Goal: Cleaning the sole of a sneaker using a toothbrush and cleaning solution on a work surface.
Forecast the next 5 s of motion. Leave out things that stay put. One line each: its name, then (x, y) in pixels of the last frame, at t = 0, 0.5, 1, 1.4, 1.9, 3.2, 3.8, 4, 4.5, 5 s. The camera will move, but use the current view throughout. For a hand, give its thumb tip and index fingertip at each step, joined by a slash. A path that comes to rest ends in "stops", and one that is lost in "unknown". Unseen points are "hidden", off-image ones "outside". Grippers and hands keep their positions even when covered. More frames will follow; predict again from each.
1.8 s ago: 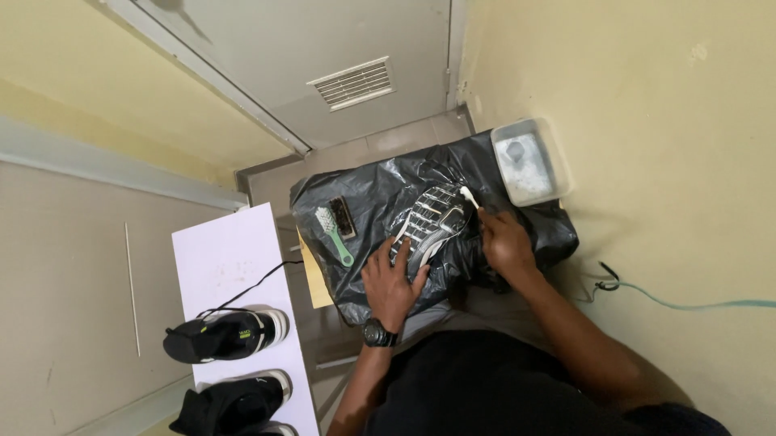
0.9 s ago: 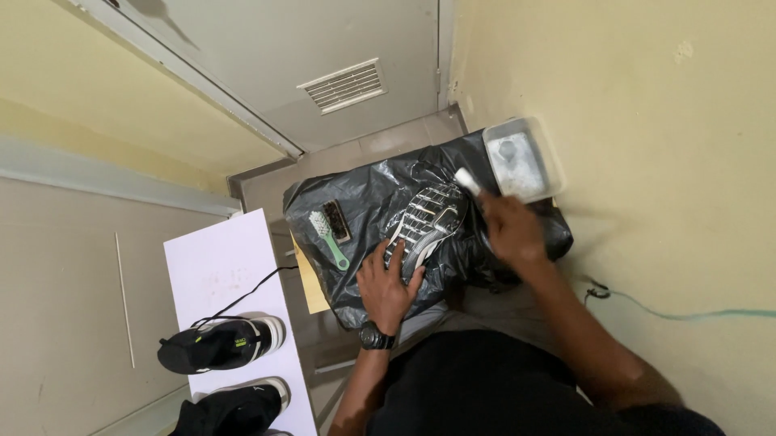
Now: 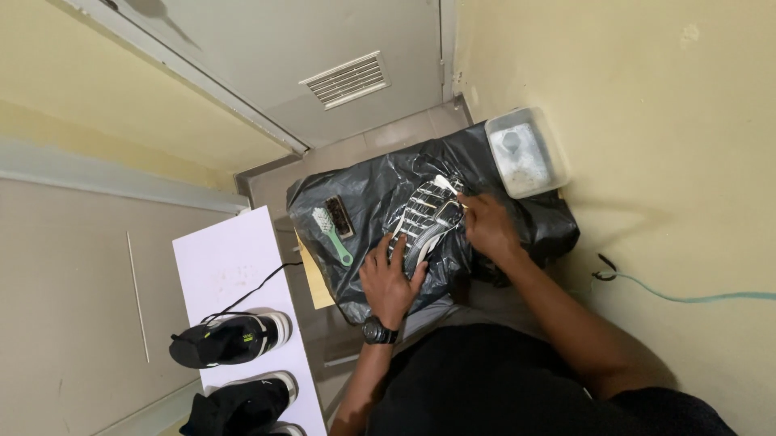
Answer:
white and yellow toothbrush: (455, 191) (477, 202) (463, 230) (476, 193) (482, 208) (441, 231) (440, 206) (439, 216) (428, 218) (464, 183)
right hand: (468, 209)/(458, 198) (487, 225)/(481, 213) (479, 249)/(470, 239) (488, 210)/(481, 200) (495, 230)/(486, 217) (462, 251)/(447, 243) (460, 226)/(447, 215) (458, 234)/(446, 227) (448, 233)/(435, 228) (475, 201)/(468, 187)

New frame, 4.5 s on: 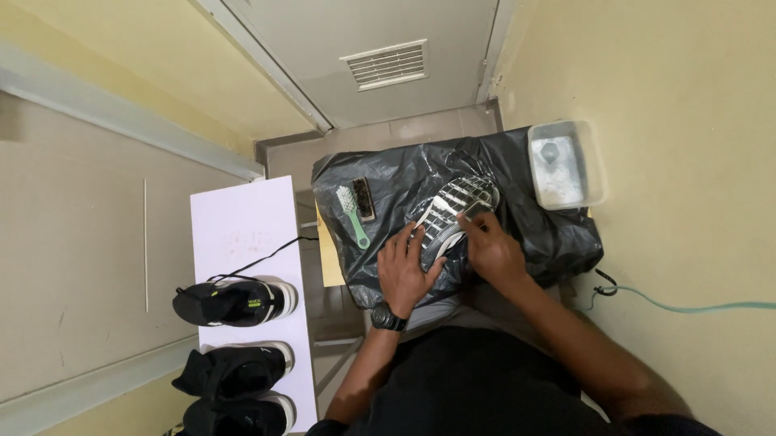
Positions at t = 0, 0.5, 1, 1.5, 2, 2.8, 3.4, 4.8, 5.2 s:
white and yellow toothbrush: (455, 214) (495, 186) (453, 211) (486, 190) (507, 201) (462, 240) (463, 238) (474, 232) (475, 230)
black sneaker with soapy sole: (446, 219) (450, 218) (450, 217) (450, 220) (451, 220) (451, 222) (445, 225) (439, 228) (435, 233)
left hand: (446, 256)/(422, 229) (447, 255)/(423, 230) (449, 256)/(426, 229) (448, 256)/(426, 231) (449, 256)/(427, 230) (449, 256)/(426, 228) (441, 257)/(426, 225) (438, 260)/(435, 242) (431, 266)/(411, 241)
right hand: (473, 233)/(461, 226) (504, 206)/(498, 190) (472, 230)/(458, 216) (497, 214)/(487, 195) (514, 219)/(508, 205) (481, 265)/(466, 248) (483, 265)/(470, 247) (482, 257)/(476, 241) (485, 255)/(478, 240)

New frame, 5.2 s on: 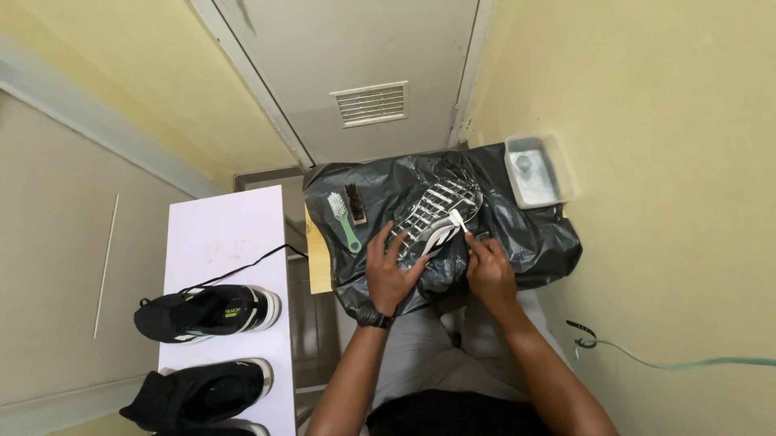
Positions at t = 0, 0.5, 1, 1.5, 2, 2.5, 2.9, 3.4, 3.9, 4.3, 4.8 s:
white and yellow toothbrush: (463, 228) (466, 228) (467, 225) (462, 224) (421, 260) (436, 241) (458, 225) (412, 266) (398, 240) (416, 271) (407, 280)
left hand: (426, 254)/(405, 229) (423, 273)/(366, 229) (426, 273)/(384, 233) (424, 270)/(382, 232) (421, 268)/(383, 231) (422, 270)/(384, 231) (422, 271)/(386, 232) (420, 271)/(387, 232) (418, 273)/(384, 234) stops
right hand: (474, 252)/(467, 237) (477, 251)/(469, 235) (482, 249)/(472, 232) (475, 248)/(466, 232) (444, 286)/(426, 269) (463, 266)/(446, 254) (476, 249)/(465, 233) (436, 281)/(421, 272) (420, 259)/(407, 255) (445, 290)/(424, 279) (434, 300)/(413, 287)

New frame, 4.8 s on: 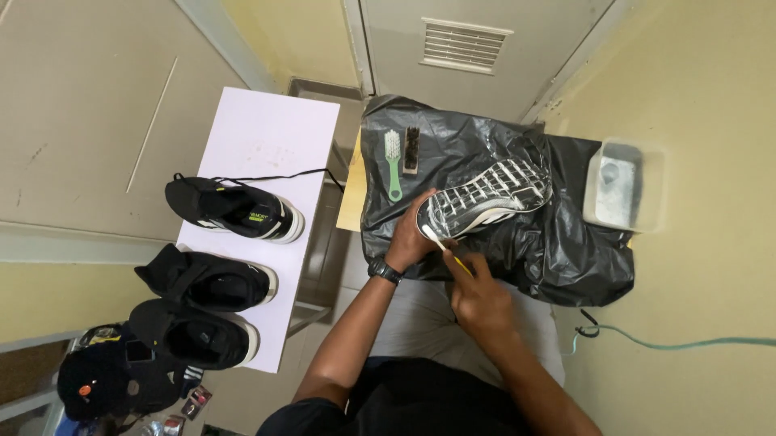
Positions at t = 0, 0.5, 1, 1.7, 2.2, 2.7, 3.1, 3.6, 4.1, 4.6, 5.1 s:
white and yellow toothbrush: (443, 247) (448, 205) (438, 242) (492, 198) (486, 208) (463, 225) (495, 205) (507, 204) (523, 213) (505, 193) (541, 212)
black sneaker with soapy sole: (483, 199) (482, 197) (481, 199) (485, 199) (486, 200) (495, 198) (502, 197) (502, 199) stops
left hand: (451, 242)/(433, 188) (456, 242)/(431, 190) (452, 240)/(430, 186) (455, 244)/(432, 189) (455, 247)/(431, 189) (464, 249)/(438, 184) (470, 244)/(474, 194) (473, 256)/(485, 201) (471, 255)/(490, 195) (470, 261)/(492, 196) (471, 263)/(494, 196)
right hand: (462, 277)/(446, 256) (464, 234)/(449, 211) (466, 260)/(447, 247) (504, 230)/(495, 205) (491, 239)/(486, 217) (480, 260)/(463, 237) (512, 241)/(500, 214) (519, 239)/(509, 220) (537, 249)/(527, 223) (517, 219)/(507, 203) (555, 243)/(542, 224)

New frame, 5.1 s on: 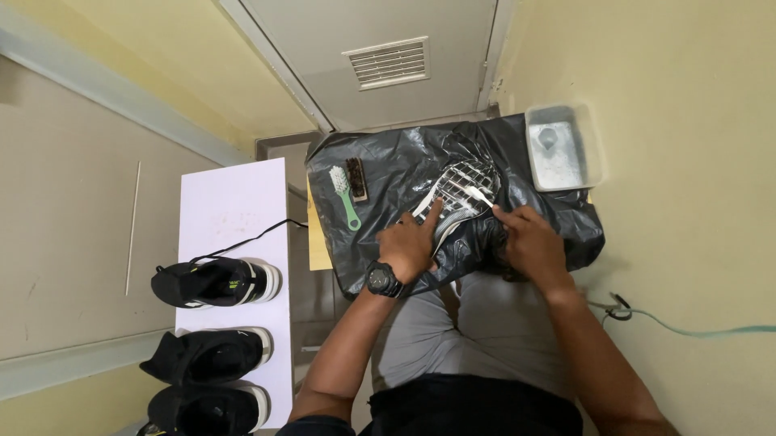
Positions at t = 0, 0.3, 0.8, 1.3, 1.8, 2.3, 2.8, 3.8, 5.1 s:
white and yellow toothbrush: (487, 202) (463, 188) (495, 195) (480, 173) (499, 181) (511, 191) (476, 207) (474, 219) (491, 222)
right hand: (510, 227)/(491, 213) (482, 208)/(469, 197) (515, 218)/(501, 206) (496, 199)/(484, 185) (510, 205)/(502, 189) (517, 212)/(512, 198) (491, 235)/(477, 215) (486, 253)/(475, 233) (507, 256)/(499, 230)

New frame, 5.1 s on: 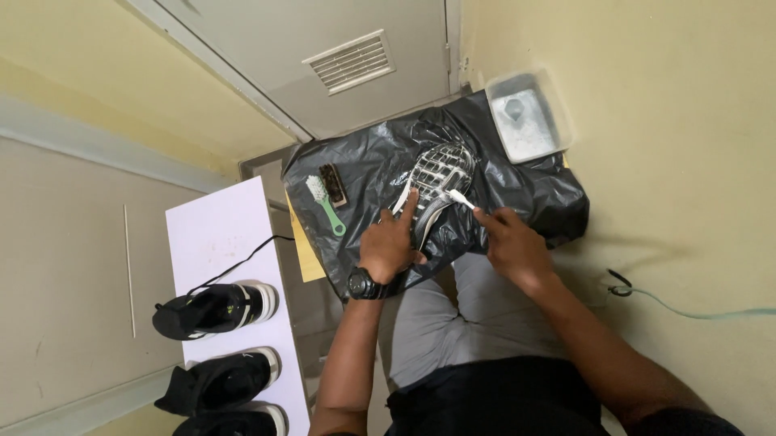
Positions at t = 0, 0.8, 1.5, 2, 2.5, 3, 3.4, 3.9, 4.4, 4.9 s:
white and yellow toothbrush: (469, 205) (485, 188) (425, 226) (418, 231) (532, 131) (532, 123) (436, 209) (406, 241) (398, 258) (397, 230)
black sneaker with soapy sole: (429, 195) (429, 194) (420, 206) (420, 199) (416, 202) stops
left hand: (425, 263)/(412, 191) (425, 262)/(412, 192) (422, 269)/(364, 230) (419, 259)/(378, 221) (415, 264)/(364, 226) (414, 261)/(355, 226) (417, 257)/(360, 223) (416, 256)/(368, 225) stops
right hand: (491, 235)/(478, 211) (506, 213)/(490, 194) (448, 245)/(432, 233) (452, 257)/(428, 238) (550, 156)/(543, 140) (548, 137)/(541, 136) (459, 230)/(446, 216) (438, 258)/(422, 251) (427, 267)/(407, 262) (424, 245)/(407, 239)

